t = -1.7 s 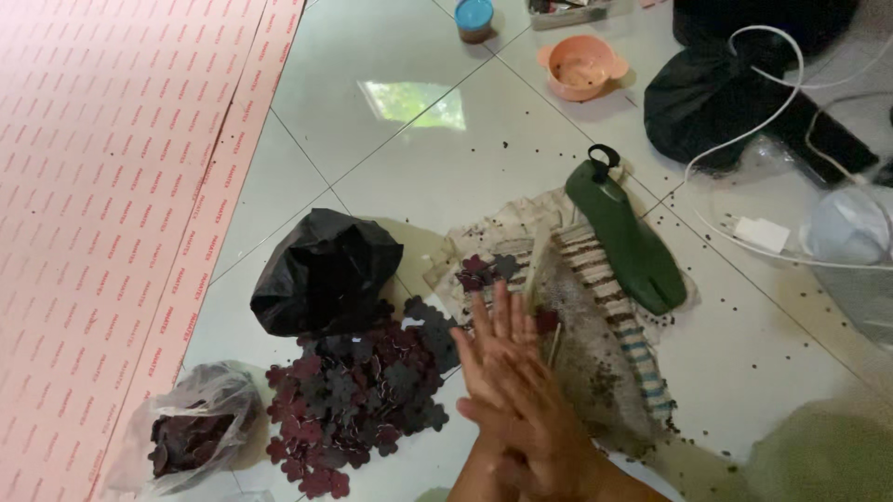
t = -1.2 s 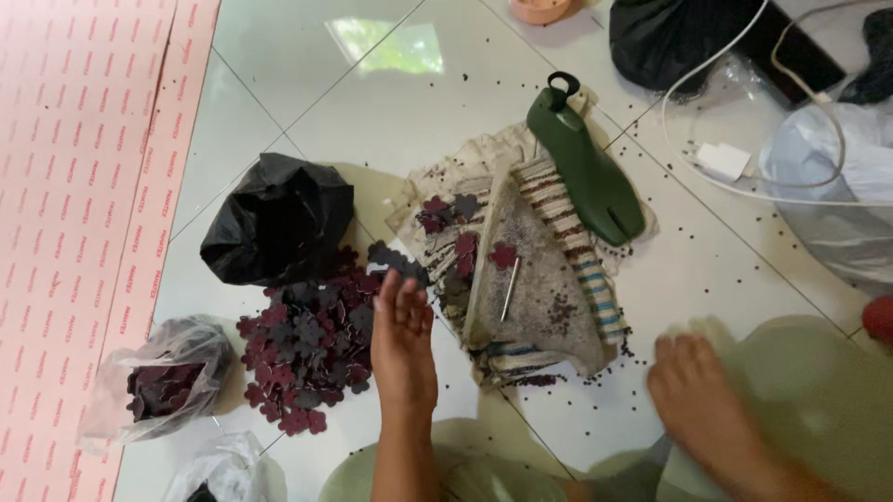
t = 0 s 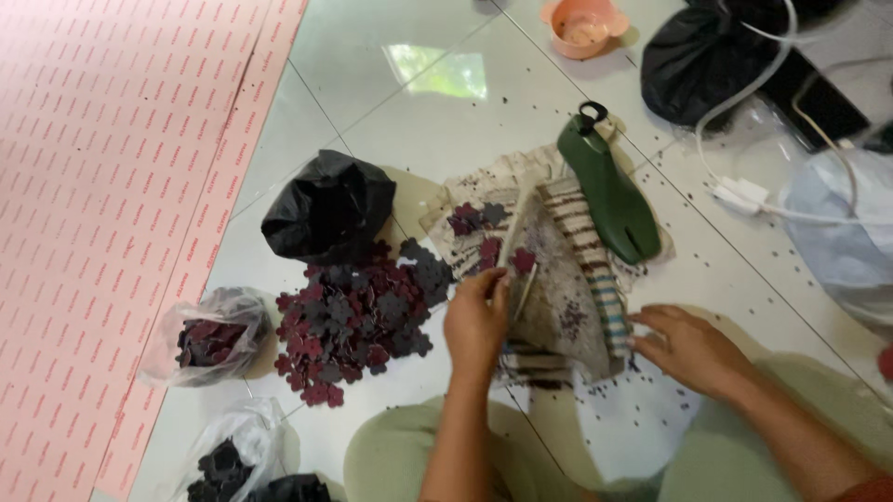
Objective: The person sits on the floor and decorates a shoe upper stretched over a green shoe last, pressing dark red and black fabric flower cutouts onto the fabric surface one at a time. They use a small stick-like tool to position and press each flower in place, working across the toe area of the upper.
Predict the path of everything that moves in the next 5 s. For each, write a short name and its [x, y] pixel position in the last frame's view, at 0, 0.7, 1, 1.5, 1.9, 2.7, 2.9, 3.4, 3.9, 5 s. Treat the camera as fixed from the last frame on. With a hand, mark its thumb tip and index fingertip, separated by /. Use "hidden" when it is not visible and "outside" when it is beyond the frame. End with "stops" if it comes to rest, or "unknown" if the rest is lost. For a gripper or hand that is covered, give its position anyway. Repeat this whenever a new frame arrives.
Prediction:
green shoe last: [608, 190] [608, 190] [608, 190] [608, 190] [608, 190] [604, 183] [599, 174] [561, 235] [564, 263] [622, 242]
thin metal punch tool: [526, 293] [552, 288] [582, 263] [529, 246] [494, 248] [507, 250] hidden hidden hidden hidden
left hand: [503, 283]/[500, 275] [524, 273]/[520, 254] [518, 267]/[519, 256] [535, 280]/[533, 257] [514, 268]/[513, 262] [519, 277]/[521, 272] [528, 279]/[531, 271] [533, 282]/[536, 262] [540, 280]/[540, 265] [547, 279]/[549, 264]
right hand: [636, 336]/[636, 311] [565, 313]/[578, 305] [596, 278]/[587, 271] [546, 281]/[549, 255] [628, 249]/[677, 207] [611, 248]/[667, 206] [592, 233]/[651, 187] [602, 320]/[632, 255] [594, 331]/[635, 267] [617, 353]/[659, 271]

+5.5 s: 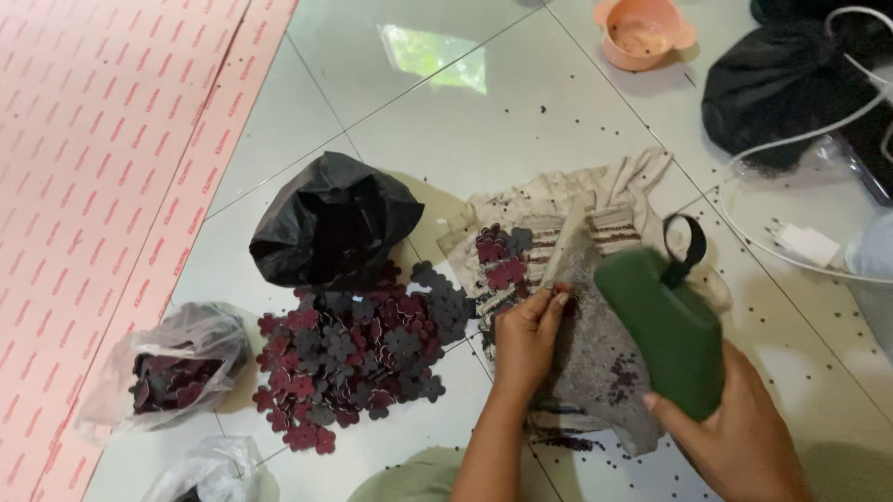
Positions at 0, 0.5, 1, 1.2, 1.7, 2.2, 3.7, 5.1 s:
green shoe last: [666, 332] [658, 362] [639, 350] [643, 358] [646, 349] [642, 348] [631, 339] [798, 405]
thin metal punch tool: hidden [471, 281] [481, 279] [480, 278] [534, 331] [506, 308] [523, 318] hidden
dark red flower cutout: hidden [508, 319] [508, 319] [508, 319] [547, 349] [548, 339] stops
left hand: [561, 300]/[562, 288] [467, 277]/[477, 270] [486, 287]/[477, 270] [482, 282]/[472, 280] [534, 343]/[526, 340] [519, 311]/[514, 294] [529, 325]/[534, 318] [554, 341]/[559, 325]
right hand: [647, 393]/[705, 334] [646, 408]/[676, 368] [637, 410]/[677, 348] [634, 408]/[677, 352] [633, 403]/[677, 346] [633, 406]/[677, 343] [623, 401]/[671, 336] [676, 438]/[751, 356]

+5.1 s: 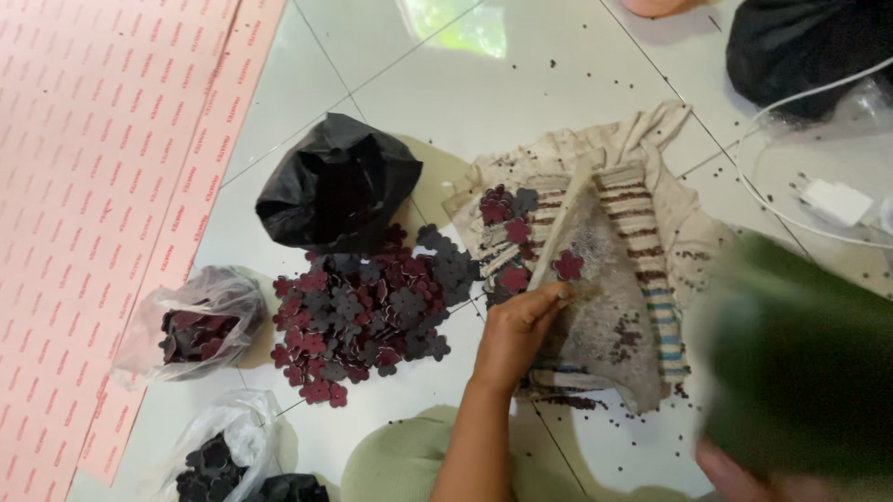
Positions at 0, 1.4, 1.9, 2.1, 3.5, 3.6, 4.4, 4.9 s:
green shoe last: [802, 363] hidden [656, 344] [629, 349] [667, 333] [666, 335] [699, 340] [725, 343]
left hand: [560, 305]/[565, 288] [572, 300]/[570, 286] [564, 297]/[567, 281] [554, 291]/[560, 280] [539, 278]/[537, 274] [538, 278]/[536, 274] [570, 303]/[572, 282] [572, 299]/[571, 285]
right hand: [679, 399]/[763, 318] [720, 362]/[850, 309] [651, 407]/[706, 324] [635, 416]/[675, 330] [651, 385]/[709, 323] [651, 386]/[707, 323] [692, 402]/[800, 334] [684, 414]/[753, 332]

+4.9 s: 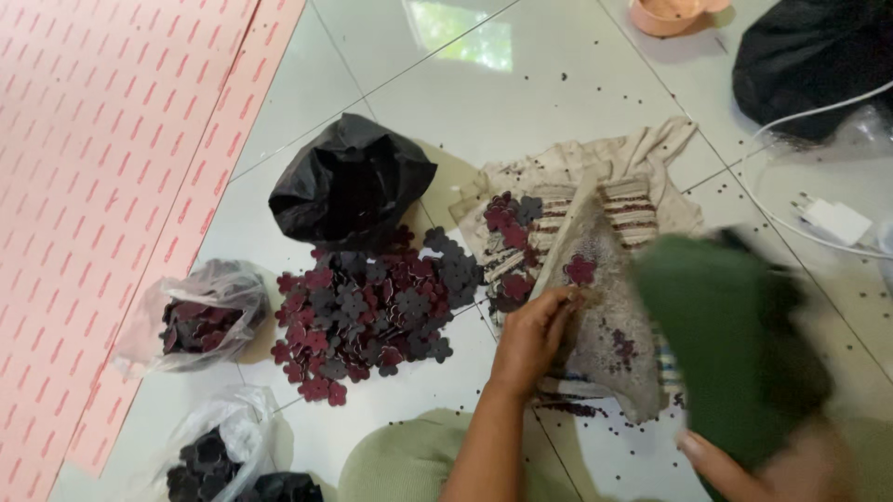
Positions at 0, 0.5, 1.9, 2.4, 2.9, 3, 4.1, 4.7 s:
green shoe last: [726, 356] [656, 354] [701, 314] stops
thin metal punch tool: hidden hidden [555, 302] [577, 310] [579, 322] [571, 314] [547, 288] [550, 291]
left hand: [574, 308]/[573, 294] [549, 294]/[554, 292] [586, 314]/[577, 282] [601, 330]/[605, 297] [602, 323]/[599, 329] [583, 311]/[578, 315] [566, 285]/[564, 263] [581, 303]/[587, 280]
right hand: [682, 425]/[751, 347] [640, 421]/[699, 343] [624, 346]/[628, 324] [626, 329]/[631, 320] [609, 343]/[618, 331] [587, 361]/[595, 352] [608, 315]/[613, 298] [597, 316]/[603, 297]

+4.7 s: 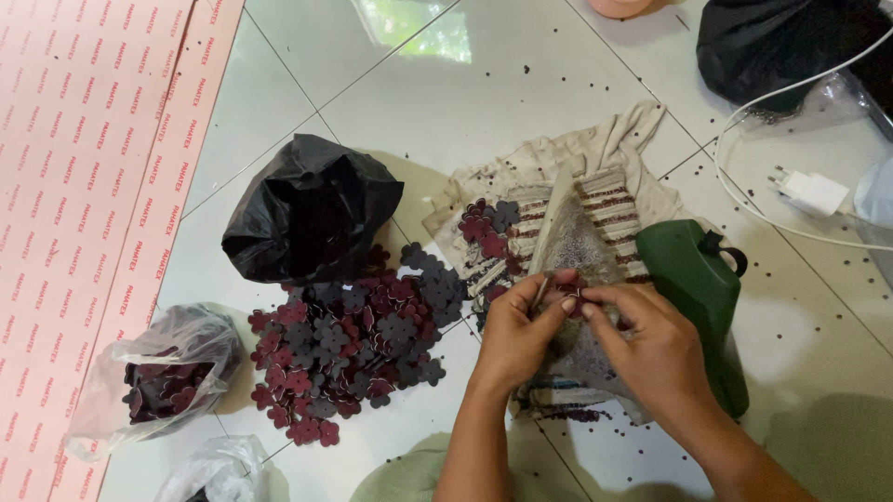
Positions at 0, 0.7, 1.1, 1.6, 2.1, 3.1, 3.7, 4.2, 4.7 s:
thin metal punch tool: [539, 293] [508, 270] [490, 256] [487, 261] [371, 295] [454, 261] [469, 267] [501, 273] [499, 261]
dark red flower cutout: [565, 278] [565, 278] [570, 284] [565, 284] [497, 320] hidden hidden hidden hidden
dark red flower cutout: [572, 300] [499, 298] hidden hidden hidden hidden hidden hidden hidden
black flower cutout: hidden hidden hidden hidden hidden [537, 290] [559, 283] [559, 283] [561, 291]
dark red flower cutout: hidden hidden hidden hidden hidden hidden [592, 305] [608, 318] hidden
left hand: [571, 302]/[574, 277] [474, 288]/[461, 272] [483, 262]/[492, 247] [495, 267]/[505, 255] [361, 289]/[351, 270] [464, 260]/[444, 237] [481, 271]/[481, 253] [512, 274]/[511, 275] [498, 266]/[504, 256]
right hand: [590, 315]/[594, 294] [617, 299]/[612, 272] [581, 296]/[584, 268] [579, 283]/[583, 261] [524, 307]/[518, 290] [552, 284]/[550, 272] [601, 314]/[591, 271] [624, 322]/[603, 305] [560, 299]/[564, 274]

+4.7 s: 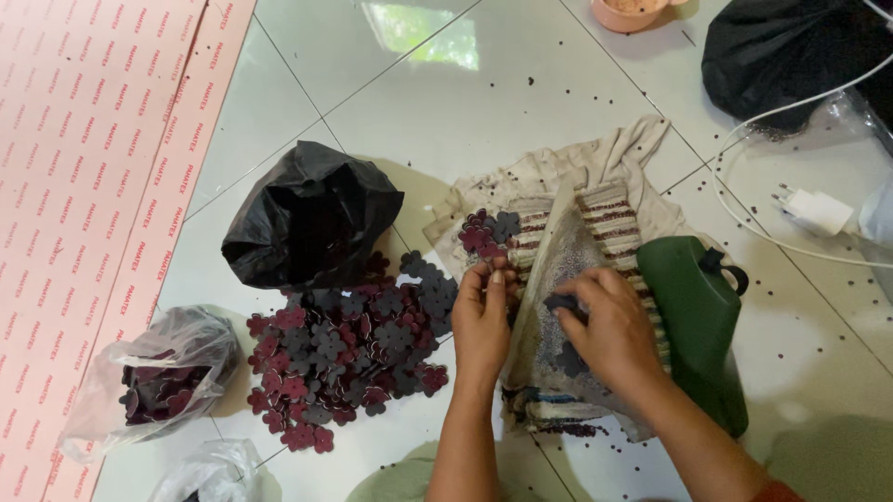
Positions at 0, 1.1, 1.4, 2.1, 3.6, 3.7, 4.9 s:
thin metal punch tool: [500, 271] [444, 270] [447, 271] [527, 283] [468, 265] [470, 264] hidden
black flower cutout: [561, 303] [494, 454] [495, 427] stops
dark red flower cutout: hidden [597, 352] [594, 351] [583, 316] [571, 259] stops
dark red flower cutout with black back: [572, 360] [572, 360] [572, 360] hidden [590, 332] [589, 330] [575, 293]
left hand: [499, 275]/[504, 265] [440, 268]/[432, 254] [440, 266]/[432, 254] [533, 288]/[539, 286] [470, 269]/[475, 252] [474, 267]/[477, 250] [459, 302]/[457, 303]
right hand: [560, 310]/[565, 285] [535, 442]/[515, 416] [603, 373]/[601, 337] [595, 319]/[593, 307] [569, 344]/[569, 329] [579, 321]/[577, 304] [590, 338]/[643, 285]

